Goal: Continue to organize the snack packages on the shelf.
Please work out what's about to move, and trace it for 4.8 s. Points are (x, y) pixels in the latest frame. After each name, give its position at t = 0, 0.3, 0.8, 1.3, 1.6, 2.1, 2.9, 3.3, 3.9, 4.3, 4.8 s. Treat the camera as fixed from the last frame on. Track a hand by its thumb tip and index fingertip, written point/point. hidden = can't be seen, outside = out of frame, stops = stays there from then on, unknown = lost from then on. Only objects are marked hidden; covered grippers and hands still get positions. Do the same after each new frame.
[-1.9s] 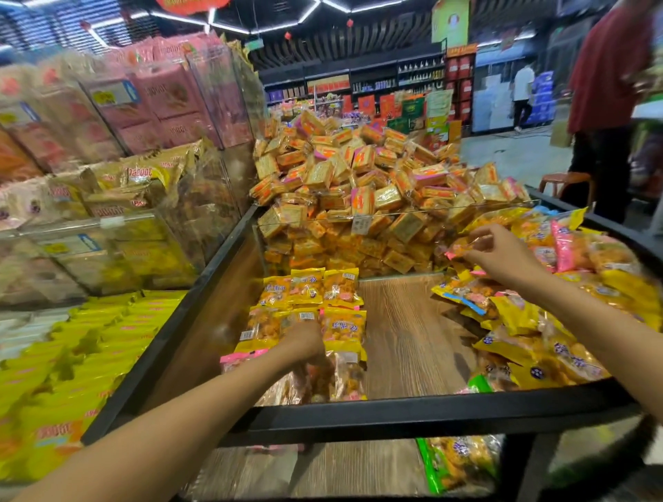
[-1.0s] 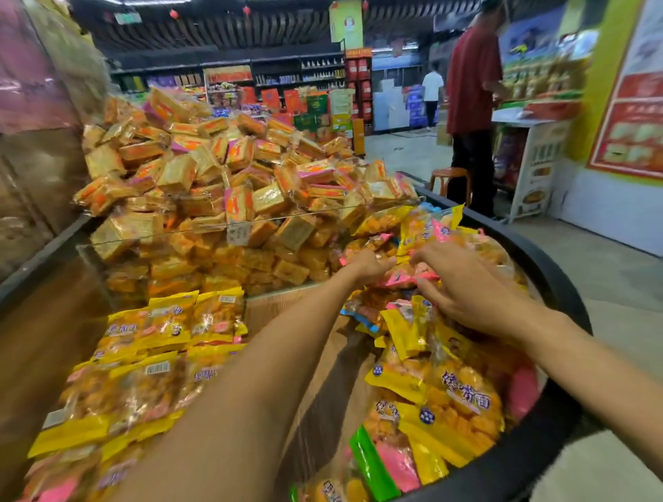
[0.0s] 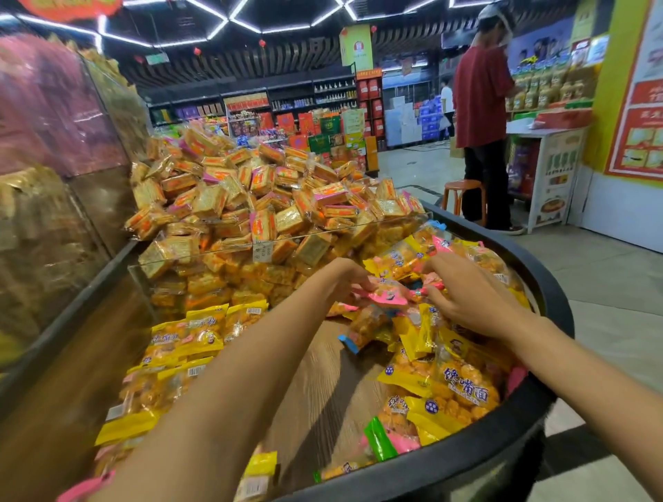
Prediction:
pink-edged snack packet: (388, 294) (298, 294) (223, 329) (227, 335) (226, 349) (199, 337) (224, 289) (180, 302) (215, 320) (165, 328) (170, 334)
left hand: (370, 292)/(371, 290) (279, 297)/(282, 287) (206, 344)/(192, 324) (194, 298)/(199, 303) (183, 306)/(196, 311) (150, 295)/(161, 301) (199, 308)/(187, 295) (181, 288)/(204, 301) (211, 327)/(193, 306) (168, 328)/(150, 320) (162, 335)/(157, 332)
right hand: (425, 282)/(421, 271) (419, 285)/(418, 271) (223, 288)/(247, 294) (222, 301)/(226, 292) (218, 302)/(215, 305) (208, 386)/(212, 325) (217, 314)/(235, 281) (172, 339)/(182, 290) (213, 306)/(224, 309) (225, 326)/(235, 302) (224, 328)/(229, 301)

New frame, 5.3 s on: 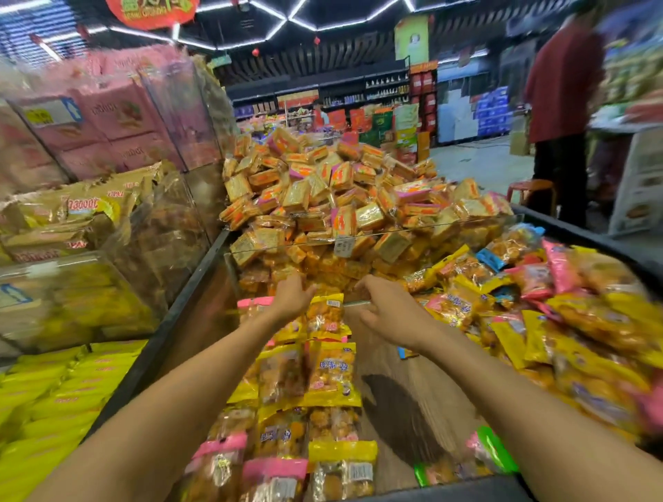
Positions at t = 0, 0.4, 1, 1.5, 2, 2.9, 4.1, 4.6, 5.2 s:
yellow snack packet: (456, 304) (464, 305) (463, 305) (343, 318) (350, 325) (327, 319) (339, 273) (314, 274) (335, 300)
left hand: (315, 284)/(304, 287) (449, 293)/(435, 289) (463, 323)/(442, 309) (350, 331)/(348, 325) (355, 338)/(353, 326) (308, 278)/(309, 298) (342, 286)/(334, 282) (319, 279)/(324, 289) (337, 309)/(314, 289)
right hand: (353, 305)/(354, 285) (498, 293)/(490, 274) (503, 288)/(496, 272) (414, 299)/(414, 282) (352, 270)/(357, 298) (328, 307)/(326, 308) (341, 312)/(344, 273) (330, 290)/(333, 258) (343, 294)/(350, 280)

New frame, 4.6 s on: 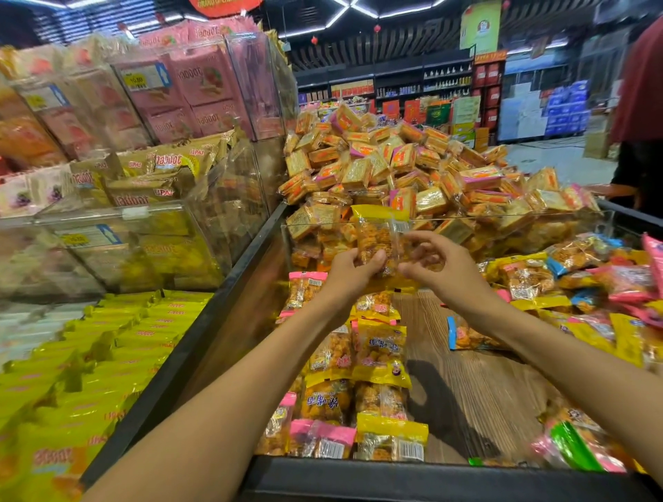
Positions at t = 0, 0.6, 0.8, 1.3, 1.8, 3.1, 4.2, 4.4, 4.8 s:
yellow snack packet: (379, 245) (396, 277) (357, 281) (340, 292) (350, 292) (334, 289) stops
blue-edged snack packet: (474, 335) (474, 335) (474, 335) (474, 335) (474, 335) (501, 367) (405, 297) stops
left hand: (385, 251)/(388, 263) (400, 284)/(374, 263) (364, 292)/(342, 275) (342, 296)/(326, 292) (351, 280)/(339, 275) (513, 371)/(497, 354) (408, 270)/(406, 272) (386, 250)/(398, 266) (383, 249)/(393, 265)
right hand: (397, 262)/(401, 230) (408, 270)/(414, 257) (424, 282)/(426, 253) (423, 279)/(418, 253) (457, 249)/(453, 229) (561, 294)/(548, 265) (411, 260)/(410, 263) (418, 252)/(410, 262) (419, 247)/(408, 260)

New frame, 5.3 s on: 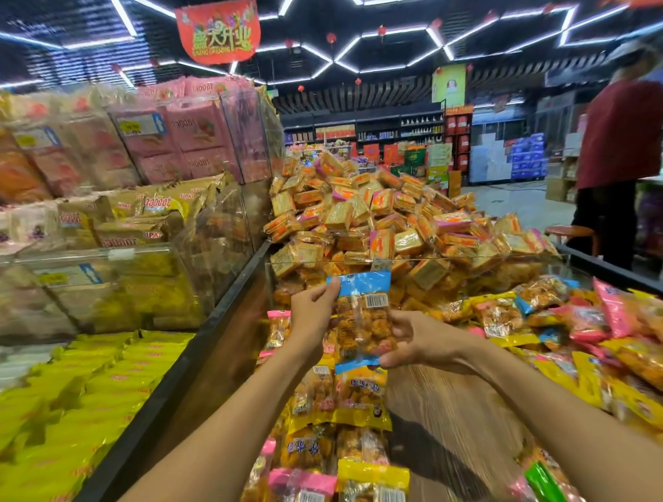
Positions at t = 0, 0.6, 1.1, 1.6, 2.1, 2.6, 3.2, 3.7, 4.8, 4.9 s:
blue-edged snack packet: (362, 321) (386, 298) (381, 282) (364, 290) (374, 305) (346, 314) (375, 332) (358, 332) stops
yellow snack packet: (452, 311) (452, 311) (452, 311) (452, 311) (452, 311) (452, 311) (452, 311) (452, 311) (424, 299) (404, 309)
left hand: (338, 275)/(349, 288) (376, 333)/(363, 290) (380, 283)/(383, 282) (364, 287)/(368, 292) (383, 318)/(366, 303) (350, 329)/(331, 321) (364, 346)/(347, 336) (381, 311)/(372, 298) (417, 302)/(414, 301) (396, 312)/(393, 319)
right hand: (377, 366)/(360, 324) (392, 325)/(385, 298) (381, 311)/(391, 280) (391, 287)/(396, 278) (384, 304)/(389, 302) (473, 321)/(469, 307) (488, 317)/(482, 305) (495, 328)/(491, 313) (485, 335)/(477, 313) (473, 332)/(465, 314)

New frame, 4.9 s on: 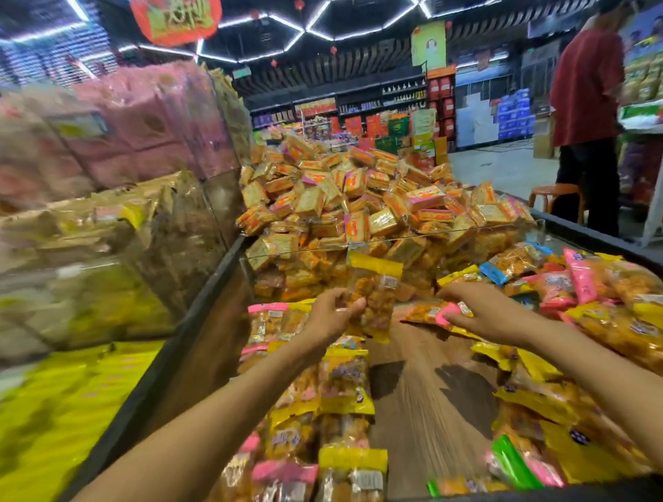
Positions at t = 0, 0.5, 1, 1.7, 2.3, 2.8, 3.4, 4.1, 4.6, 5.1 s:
yellow snack packet: (372, 295) (361, 314) (356, 324) (329, 312) (340, 290) (344, 278) (320, 283) (291, 316) (255, 368) (252, 391)
left hand: (364, 299)/(362, 306) (351, 321)/(349, 333) (335, 283)/(335, 306) (300, 277)/(307, 295) (337, 331)/(320, 280) (339, 306)/(317, 273) (324, 277)/(322, 286) (294, 315)/(276, 303) (245, 361)/(238, 351) (253, 342)/(243, 330)
right hand: (439, 312)/(433, 294) (363, 271)/(356, 286) (359, 277)/(354, 291) (341, 360)/(345, 305) (351, 332)/(344, 298) (351, 322)/(351, 282) (334, 291)/(339, 274) (356, 302)/(357, 300) (365, 308)/(363, 309) (372, 307)/(368, 310)

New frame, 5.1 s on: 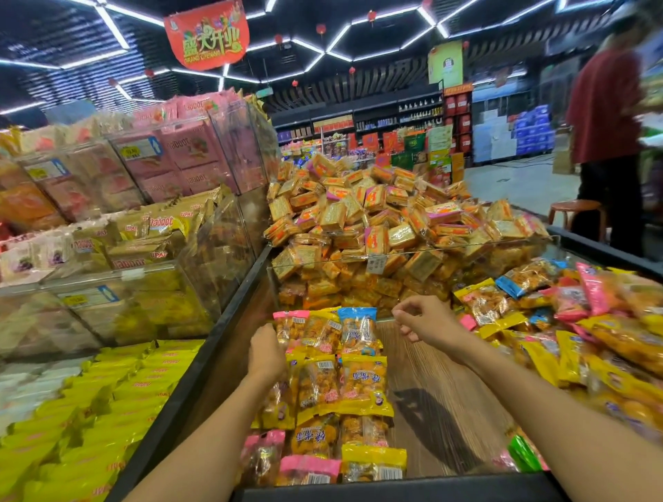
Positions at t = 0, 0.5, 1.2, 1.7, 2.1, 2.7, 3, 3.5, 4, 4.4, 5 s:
yellow snack packet: (488, 306) (488, 306) (498, 304) (500, 310) (471, 286) (381, 320) (387, 326) (393, 333) (385, 338) (372, 310) (387, 294)
left hand: (285, 342)/(276, 331) (443, 304)/(432, 308) (502, 316)/(484, 313) (502, 314)/(481, 299) (470, 290)/(443, 270) (380, 329)/(362, 303) (384, 334)/(370, 308) (379, 303)/(378, 312) (359, 294)/(356, 317) (358, 285)/(359, 299) (386, 301)/(375, 291)
right hand: (397, 312)/(393, 315) (537, 286)/(534, 286) (554, 299)/(549, 290) (557, 302)/(554, 294) (558, 299)/(555, 291) (374, 303)/(381, 305) (388, 314)/(380, 307) (393, 302)/(393, 313) (389, 297)/(386, 315) (389, 349)/(371, 314) (387, 308)/(390, 285)

